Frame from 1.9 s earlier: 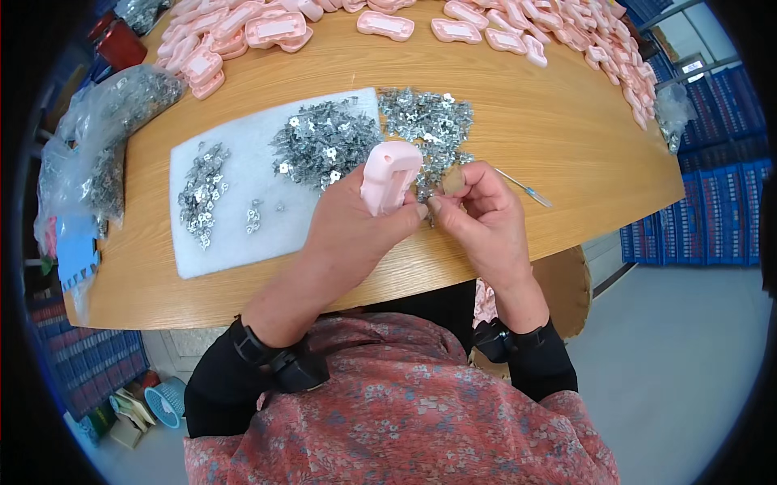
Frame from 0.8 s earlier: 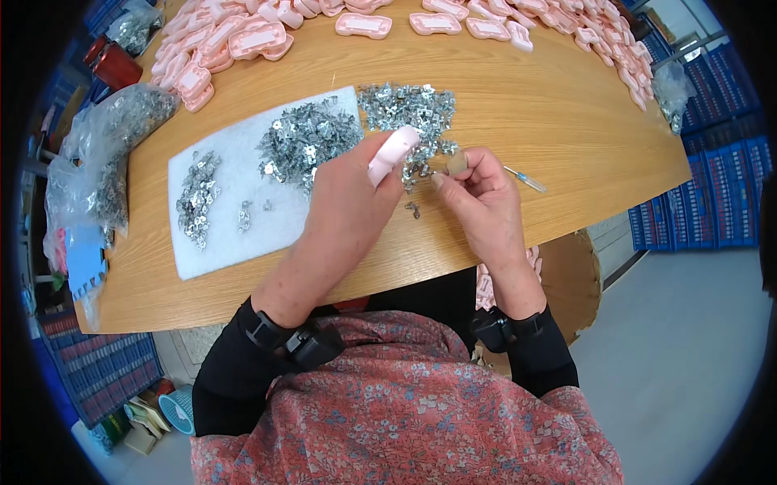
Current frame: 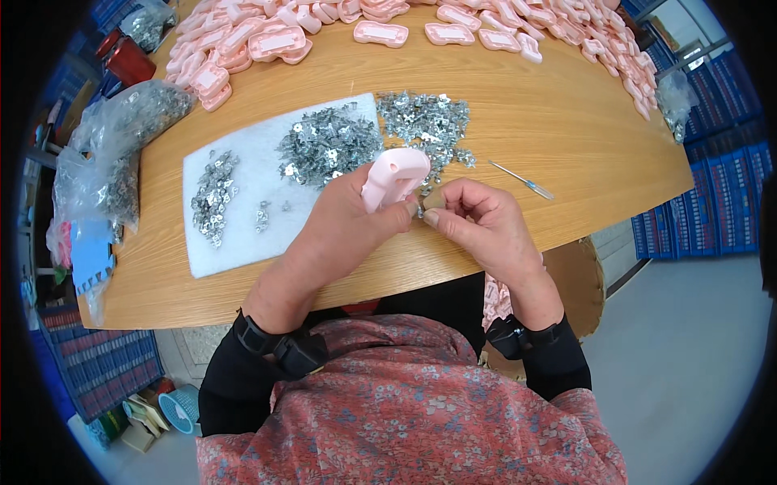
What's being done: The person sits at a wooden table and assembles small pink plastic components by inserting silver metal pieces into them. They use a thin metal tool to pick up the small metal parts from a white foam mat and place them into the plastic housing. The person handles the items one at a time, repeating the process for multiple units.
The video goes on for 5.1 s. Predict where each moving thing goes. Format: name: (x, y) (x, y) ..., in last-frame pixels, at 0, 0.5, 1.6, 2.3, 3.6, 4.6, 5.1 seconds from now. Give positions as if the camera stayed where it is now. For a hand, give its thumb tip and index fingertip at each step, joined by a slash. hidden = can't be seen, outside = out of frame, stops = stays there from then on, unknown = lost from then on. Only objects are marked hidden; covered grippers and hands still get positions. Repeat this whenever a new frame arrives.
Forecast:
pink plastic housing: (395, 178) (367, 202) (383, 225) (392, 248) (407, 202) (252, 264) (214, 256)
thin metal screwdriver: (524, 181) (524, 181) (524, 181) (524, 181) (524, 181) (524, 181) (432, 186)
small silver battery contact: (420, 212) (425, 183) hidden hidden hidden (254, 288) hidden
left hand: (413, 205)/(414, 186) (329, 153)/(400, 161) (355, 188)/(401, 203) (372, 226)/(389, 202) (374, 212)/(381, 184) (218, 247)/(271, 221) (208, 246)/(222, 211)
right hand: (433, 218)/(435, 213) (428, 192)/(428, 185) (410, 211)/(402, 190) (403, 207)/(400, 193) (409, 236)/(422, 195) (511, 162)/(511, 145) (402, 190)/(403, 172)

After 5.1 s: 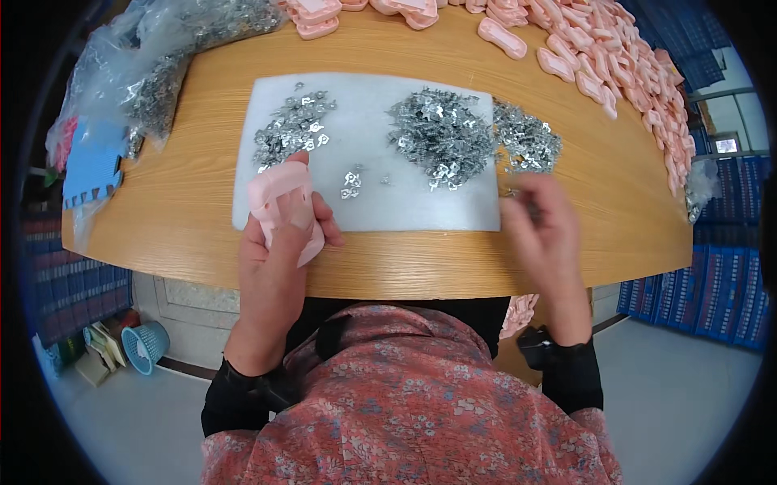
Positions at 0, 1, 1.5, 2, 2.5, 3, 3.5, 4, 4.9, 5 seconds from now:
pink plastic housing: (285, 211) (276, 210) (265, 208) (251, 210) stops
thin metal screwdriver: (529, 206) (388, 162) (594, 182) (585, 195) (593, 177) (587, 201) hidden hidden (574, 204) (576, 200)
left hand: (289, 198)/(303, 158) (287, 204)/(289, 163) (274, 205)/(273, 164) (265, 203)/(251, 168) (258, 206)/(243, 168) (257, 208)/(247, 166) (257, 204)/(248, 166) stops
right hand: (506, 202)/(513, 185) (394, 183)/(394, 173) (587, 191)/(585, 193) (595, 206)/(596, 195) (600, 187)/(592, 186) (596, 214)/(596, 204) (595, 205)/(589, 190) (588, 207)/(584, 193) (587, 214)/(589, 205) (588, 211)/(590, 201)

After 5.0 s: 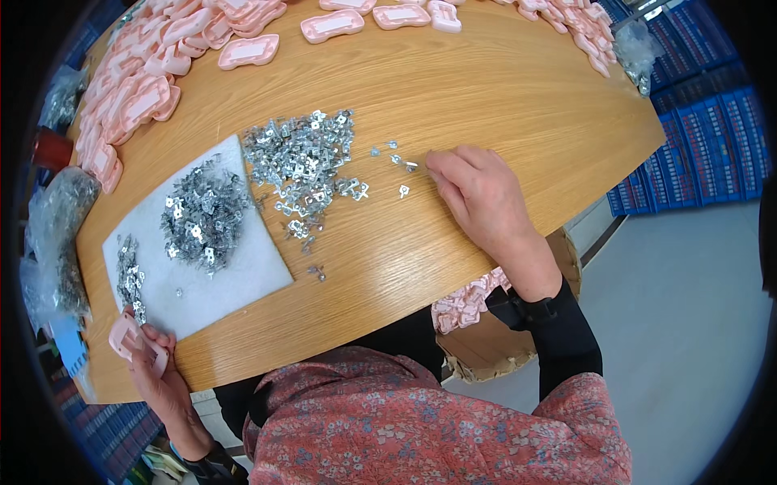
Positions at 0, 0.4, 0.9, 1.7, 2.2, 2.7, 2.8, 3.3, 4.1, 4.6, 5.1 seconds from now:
thin metal screwdriver: (424, 169) (415, 163) (429, 145) (422, 159) (417, 168) (423, 171) (425, 172) (431, 175) hidden hidden hidden
right hand: (439, 177)/(433, 164) (433, 169)/(420, 158) (460, 166)/(448, 151) (447, 186)/(434, 172) (444, 177)/(431, 168) (441, 193)/(430, 180) (441, 198)/(428, 187) (451, 187)/(442, 173) (487, 155)/(475, 135) (485, 148)/(471, 125) (480, 160)/(454, 143)

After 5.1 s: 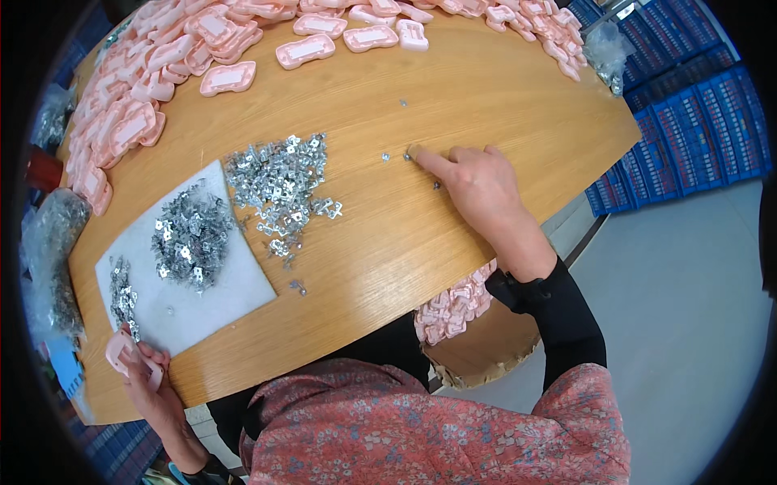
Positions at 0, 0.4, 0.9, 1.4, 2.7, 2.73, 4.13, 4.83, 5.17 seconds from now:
thin metal screwdriver: hidden (440, 161) hidden hidden (416, 139) (415, 138) (419, 144) (427, 138) (422, 190)
small silver metal contact: hidden hidden hidden (400, 149) hidden hidden (401, 142) (388, 231) (388, 231)
right hand: (449, 172)/(424, 157) (453, 172)/(445, 161) (443, 168)/(433, 159) (446, 168)/(426, 150) (413, 146)/(425, 144) (413, 145)/(425, 144) (426, 152)/(423, 141) (424, 152)/(418, 143) (429, 195)/(412, 179)

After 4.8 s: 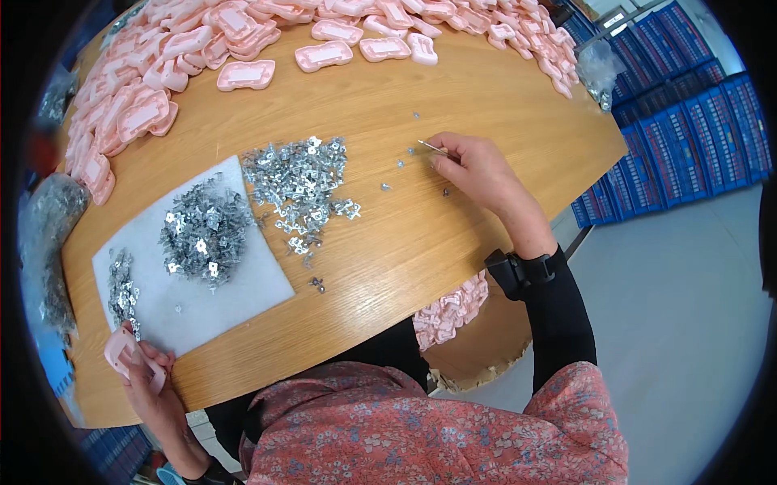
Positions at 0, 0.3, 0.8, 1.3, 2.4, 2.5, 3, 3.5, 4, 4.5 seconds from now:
pink plastic housing: (134, 359) (133, 360) (131, 358) (131, 366) (258, 300) (257, 298) (253, 308) (253, 306) (248, 310) (248, 310)
thin metal screwdriver: (437, 149) (432, 197) (415, 192) (430, 162) hidden hidden hidden (443, 142) (436, 156) (444, 145)
small silver spring contact: (384, 187) (384, 187) (385, 184) (397, 190) (297, 313) (297, 312) (294, 322) (294, 320) (290, 323) (289, 323)
small silver metal contact: (416, 114) (416, 114) (416, 114) (416, 114) (416, 114) (416, 114) (423, 123) (429, 134) (436, 145) (434, 146)
left hand: (129, 352)/(127, 325) (130, 354)/(126, 326) (129, 353)/(124, 324) (134, 360)/(127, 327) (296, 318)/(285, 273) (295, 319)/(284, 273) (295, 331)/(279, 282) (295, 328)/(278, 279) (291, 332)/(274, 282) (289, 333)/(278, 284)
right hand: (435, 162)/(428, 153) (438, 203)/(423, 187) (404, 199)/(411, 187) (405, 187)/(405, 194) (437, 187)/(432, 159) (434, 183)/(427, 155) (428, 188)/(403, 165) (435, 155)/(439, 130) (453, 163)/(449, 148) (459, 159)/(455, 149)

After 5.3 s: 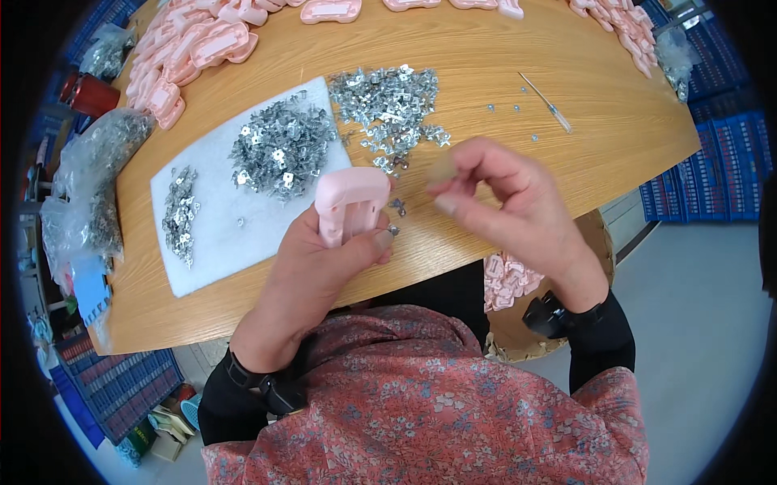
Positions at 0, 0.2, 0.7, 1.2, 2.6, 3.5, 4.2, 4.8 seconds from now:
pink plastic housing: (351, 206) (357, 201) (348, 235) (340, 244) (348, 243) (290, 265) (281, 283) (218, 294)
small silver spring contact: (393, 229) (397, 227) (381, 210) (350, 214) (359, 216) hidden hidden hidden
left hand: (386, 238)/(385, 197) (390, 235)/(389, 201) (308, 191)/(377, 212) (309, 201)/(368, 223) (316, 205)/(371, 193) (283, 232)/(319, 221) (277, 249)/(323, 233) (192, 287)/(206, 246)
right hand: (442, 206)/(443, 184) (412, 233)/(412, 205) (392, 205)/(410, 186) (359, 214)/(380, 194) (373, 206)/(375, 178) (334, 242)/(333, 201) (330, 224)/(328, 207) (254, 196)/(242, 186)

